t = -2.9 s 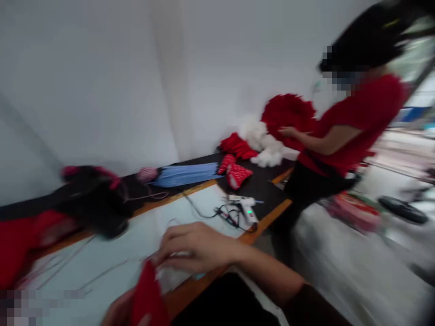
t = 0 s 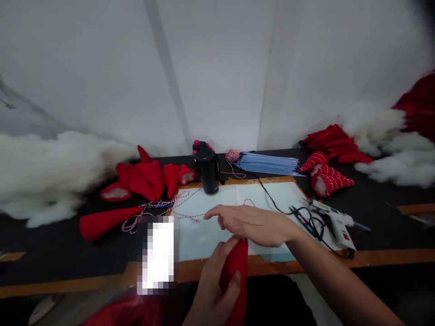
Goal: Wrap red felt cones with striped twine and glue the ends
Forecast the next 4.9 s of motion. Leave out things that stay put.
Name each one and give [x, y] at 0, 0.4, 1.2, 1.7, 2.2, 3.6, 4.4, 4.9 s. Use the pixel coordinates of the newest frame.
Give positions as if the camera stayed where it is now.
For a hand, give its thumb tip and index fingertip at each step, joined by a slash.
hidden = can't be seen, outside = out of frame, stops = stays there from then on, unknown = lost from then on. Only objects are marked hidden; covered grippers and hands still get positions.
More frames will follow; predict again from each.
red felt cone: [237, 270] [234, 278] [218, 279] [228, 272] [230, 252] [239, 242] [248, 238] [250, 244]
red and white striped twine: [200, 216] [245, 241] [233, 224] [240, 225] [232, 235] [230, 231] [229, 229] [226, 228]
left hand: [234, 270]/[236, 239] [232, 275]/[235, 242] [208, 257]/[207, 225] [225, 254]/[216, 245] [229, 248]/[217, 249] [231, 241]/[224, 233] [225, 235]/[227, 243] [220, 237]/[223, 242]
right hand: [223, 223]/[205, 220] [222, 217]/[204, 222] [241, 234]/[243, 243] [242, 242]/[241, 254] [235, 278]/[235, 248] [233, 264]/[240, 226] [243, 246]/[249, 223] [245, 249]/[249, 225]

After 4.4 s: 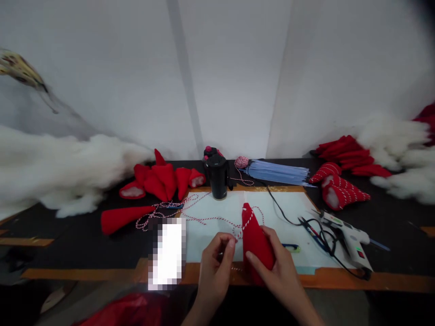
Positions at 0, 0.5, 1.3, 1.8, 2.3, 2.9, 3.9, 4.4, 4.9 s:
red felt cone: [256, 244] [258, 250] [251, 254] [255, 263] [256, 263] [258, 265] [271, 257] [263, 247] [267, 259]
red and white striped twine: [238, 234] [235, 232] [242, 235] [242, 240] [243, 240] [246, 243] [245, 251] [266, 274] [248, 258]
left hand: [234, 239]/[236, 247] [229, 240]/[232, 246] [240, 244]/[244, 251] [238, 242]/[241, 255] [237, 241]/[241, 253] [245, 246]/[249, 258] [233, 255]/[230, 271] [265, 319]/outside [235, 266]/[236, 282]
right hand: [250, 252]/[257, 230] [253, 255]/[258, 232] [255, 258]/[254, 235] [263, 253]/[258, 241] [260, 254]/[259, 238] [261, 262]/[258, 239] [272, 252]/[271, 236] [262, 253]/[263, 235] [271, 255]/[266, 236]

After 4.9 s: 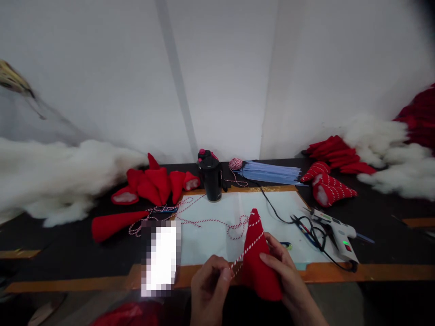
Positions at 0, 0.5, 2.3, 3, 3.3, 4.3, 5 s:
red felt cone: [258, 257] [257, 264] [236, 245] [240, 232] [236, 232] [236, 277] [267, 217]
red and white striped twine: [240, 257] [239, 253] [218, 223] [243, 246] [246, 255] [230, 242] [248, 251]
left hand: [226, 266]/[228, 282] [232, 255]/[232, 269] [238, 253]/[237, 250] [237, 252]/[245, 250] [249, 271]/[253, 277] [224, 231]/[223, 238] [245, 270]/[245, 283]
right hand: [262, 253]/[258, 235] [266, 257]/[256, 240] [248, 249]/[248, 229] [245, 243]/[247, 222] [246, 234]/[247, 225] [260, 269]/[247, 254] [280, 220]/[280, 212]

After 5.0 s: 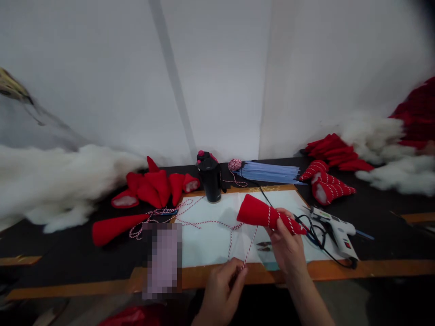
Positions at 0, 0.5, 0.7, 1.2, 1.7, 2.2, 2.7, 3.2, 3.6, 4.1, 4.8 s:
red felt cone: [266, 216] [263, 245] [262, 260] [269, 225] [275, 234] [270, 255] [273, 263] [271, 251] [273, 251] [254, 248] [254, 258]
red and white striped twine: [249, 251] [236, 237] [236, 238] [236, 242] [248, 253] [243, 239] [248, 250] [248, 251] [250, 256] [213, 246] [213, 253]
left hand: [245, 269]/[246, 283] [228, 231]/[229, 241] [231, 227]/[231, 237] [252, 256]/[257, 262] [240, 255]/[242, 267] [240, 231]/[239, 242] [246, 239]/[245, 248] [244, 245]/[244, 252] [247, 253]/[248, 257] [239, 268]/[248, 265] [244, 284]/[254, 278]
right hand: [280, 219]/[280, 211] [279, 244]/[273, 231] [286, 256]/[273, 238] [291, 223]/[285, 215] [290, 234]/[287, 222] [293, 249]/[281, 227] [289, 235]/[276, 227] [284, 222]/[272, 219] [284, 222]/[272, 220] [269, 219]/[258, 217] [260, 241]/[257, 244]

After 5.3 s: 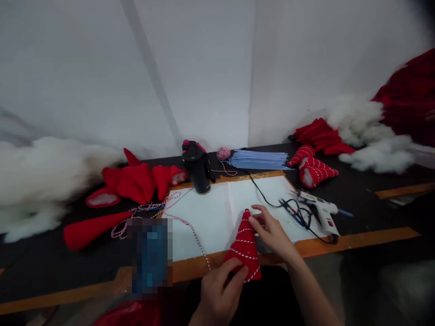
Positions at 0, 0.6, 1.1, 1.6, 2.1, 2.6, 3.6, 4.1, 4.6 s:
red felt cone: [244, 247] [242, 245] [244, 245] [250, 226] [248, 228] [243, 238] [238, 245] stops
red and white striped twine: [202, 248] [200, 249] [200, 250] [249, 263] [196, 258] [187, 245] [187, 243] [190, 247] [191, 246]
white hot glue gun: [324, 209] [324, 209] [324, 209] [324, 209] [324, 209] [324, 209] [360, 201] [318, 268] [301, 295]
left hand: [237, 276]/[246, 269] [233, 278]/[245, 274] [235, 275]/[247, 272] [246, 283]/[249, 285] [247, 275]/[257, 269] [228, 266]/[238, 255] [224, 257]/[234, 256] [230, 268]/[237, 268] [230, 267]/[238, 267]
right hand: [250, 219]/[250, 209] [247, 224]/[244, 210] [242, 224]/[243, 208] [261, 203]/[261, 203] [259, 206]/[260, 203] [247, 207]/[242, 209] [346, 219]/[356, 210] [310, 291]/[300, 276] [303, 320]/[295, 283]

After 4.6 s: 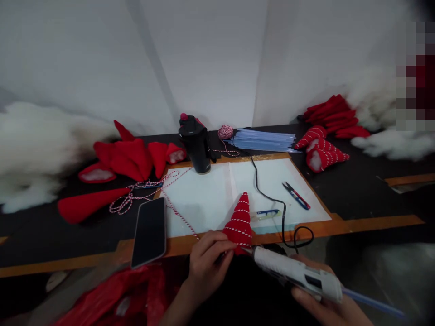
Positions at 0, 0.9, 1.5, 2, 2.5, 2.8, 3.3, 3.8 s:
white hot glue gun: [298, 273] [292, 271] [289, 259] [292, 257] [287, 250] [284, 246] [284, 246] [282, 234]
right hand: [297, 293]/[292, 261] [292, 288]/[288, 261] [287, 276]/[287, 253] [288, 275]/[287, 252] unknown

